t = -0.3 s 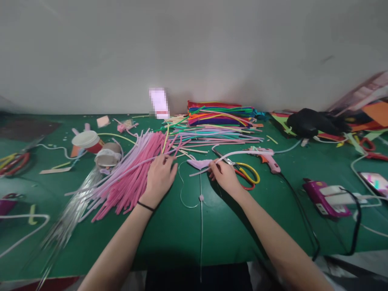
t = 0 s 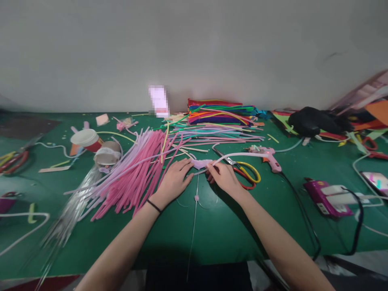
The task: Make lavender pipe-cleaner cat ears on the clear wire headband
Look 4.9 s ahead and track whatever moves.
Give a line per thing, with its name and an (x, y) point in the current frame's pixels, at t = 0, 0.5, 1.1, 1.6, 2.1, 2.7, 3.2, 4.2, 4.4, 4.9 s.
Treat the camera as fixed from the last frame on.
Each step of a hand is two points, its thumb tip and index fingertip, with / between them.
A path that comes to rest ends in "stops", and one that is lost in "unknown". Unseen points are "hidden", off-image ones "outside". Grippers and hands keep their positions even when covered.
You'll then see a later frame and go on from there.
lavender pipe cleaner: (229, 155) (228, 160) (218, 174) (217, 179) (216, 185) (213, 178) (212, 177) (202, 175) (203, 174) (208, 161)
left hand: (193, 175)/(196, 164) (192, 176)/(194, 168) (189, 170)/(190, 170) (190, 168)/(193, 164) (185, 162)/(186, 163) (184, 163)/(185, 164) (183, 163)/(185, 163) (186, 165)/(188, 166) (190, 168)/(192, 169) (192, 171)/(192, 172)
right hand: (208, 165)/(207, 172) (206, 171)/(205, 171) (204, 173)/(203, 175) (202, 174)/(201, 175) (202, 173)/(199, 172) (203, 171)/(198, 172) (200, 173)/(197, 173) (198, 172)/(194, 172) (197, 172)/(194, 172) (199, 169)/(196, 168)

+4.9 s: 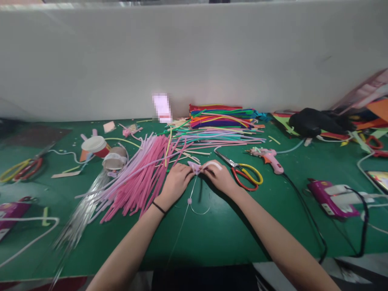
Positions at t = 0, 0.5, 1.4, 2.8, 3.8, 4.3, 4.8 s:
lavender pipe cleaner: (210, 163) (182, 168) (174, 165) (191, 165) (215, 198) (193, 205) (177, 196)
left hand: (195, 173)/(195, 174) (195, 174)/(201, 173) (190, 165)/(190, 165) (198, 184)/(199, 177) (197, 179)/(201, 179) (195, 182)/(200, 179) (192, 181)/(192, 183)
right hand: (202, 171)/(199, 171) (202, 175)/(196, 172) (207, 166)/(200, 162) (200, 175)/(200, 175) (201, 177)/(201, 177) (205, 176)/(205, 175) (207, 173)/(208, 174)

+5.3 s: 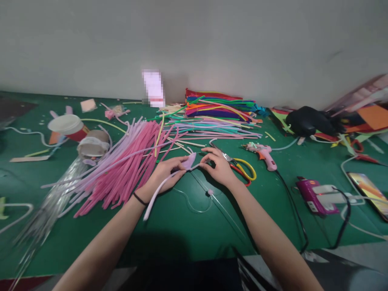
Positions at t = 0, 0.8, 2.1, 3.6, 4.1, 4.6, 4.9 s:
clear wire headband with lavender ear: (189, 162) (191, 163) (191, 165) (184, 178) (180, 170) (184, 168) (184, 166)
lavender pipe cleaner: (161, 186) (152, 165) (149, 175) (156, 223) (155, 212) (150, 213) (152, 210)
left hand: (184, 172)/(185, 174) (188, 167)/(185, 165) (190, 173)/(189, 159) (193, 178)/(188, 173) (187, 167)/(183, 163) (189, 168)/(184, 167) (191, 172)/(181, 173)
right hand: (200, 165)/(202, 164) (191, 172)/(192, 171) (195, 169)/(201, 155) (193, 176)/(191, 173) (188, 185)/(187, 186) (187, 181)/(186, 183) (188, 178)/(188, 178)

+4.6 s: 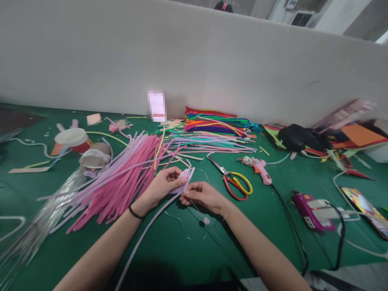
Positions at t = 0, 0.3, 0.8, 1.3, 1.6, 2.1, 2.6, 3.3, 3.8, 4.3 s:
lavender pipe cleaner: (149, 227) (150, 224) (163, 225) (155, 226) (151, 228) (157, 226) (158, 221) (161, 218) (159, 218) (154, 225)
left hand: (188, 181)/(183, 180) (189, 185)/(180, 186) (194, 190)/(193, 186) (193, 192)/(191, 197) (191, 189)/(191, 191) (191, 191)/(192, 189) (190, 191)/(190, 191) stops
right hand: (186, 194)/(185, 197) (187, 191)/(187, 191) (192, 178)/(194, 179) (192, 177)/(192, 178) (198, 165)/(191, 176) (191, 175)/(190, 176) (190, 175)/(189, 176) (188, 176)/(190, 179) stops

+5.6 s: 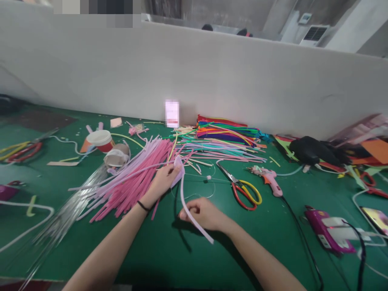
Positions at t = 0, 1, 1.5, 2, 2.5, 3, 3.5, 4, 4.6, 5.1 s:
clear wire headband with lavender ear: (178, 171) (178, 172) (180, 173) (180, 173) (170, 167) (165, 165) (163, 164) (163, 160) (181, 174) (180, 177)
lavender pipe cleaner: (187, 211) (192, 189) (196, 181) (195, 182) (187, 186) (187, 178) (174, 185) (186, 184) (199, 179) (198, 180)
left hand: (181, 167)/(175, 176) (180, 166)/(174, 176) (182, 167)/(177, 178) (183, 167)/(179, 178) (173, 159)/(173, 169) (169, 156)/(170, 168) (162, 153)/(164, 167) (171, 161)/(169, 162) (192, 177)/(187, 174) (192, 175)/(192, 174)
right hand: (179, 218)/(181, 220) (191, 195)/(192, 198) (203, 190)/(200, 187) (204, 187)/(200, 184) (205, 189)/(204, 173) (214, 184)/(213, 177) (187, 204)/(182, 197) (181, 220)/(191, 177) (203, 183)/(201, 183) (202, 184)/(201, 186)

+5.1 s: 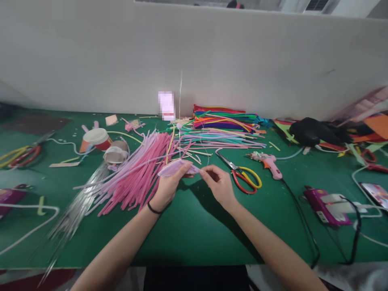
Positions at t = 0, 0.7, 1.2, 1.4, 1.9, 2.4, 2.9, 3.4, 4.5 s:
clear wire headband with lavender ear: (178, 168) (184, 180) (191, 170) (190, 171) (192, 176) (190, 180) (189, 182) (189, 185) (203, 127)
lavender pipe cleaner: (196, 170) (195, 171) hidden hidden hidden hidden hidden hidden (221, 91)
left hand: (190, 165)/(190, 164) (193, 174)/(194, 174) (185, 162)/(189, 154) (187, 164)/(192, 170) (195, 183)/(195, 179) (194, 181)/(194, 180) (194, 183)/(192, 185) (199, 181)/(196, 184) (206, 130)/(207, 134)
right hand: (201, 172)/(200, 175) (199, 172)/(198, 176) (204, 162)/(203, 161) (204, 164)/(202, 162) (203, 170)/(201, 169) (200, 173)/(201, 173) (201, 175)/(201, 176) (200, 175)/(199, 174) (215, 125)/(210, 120)

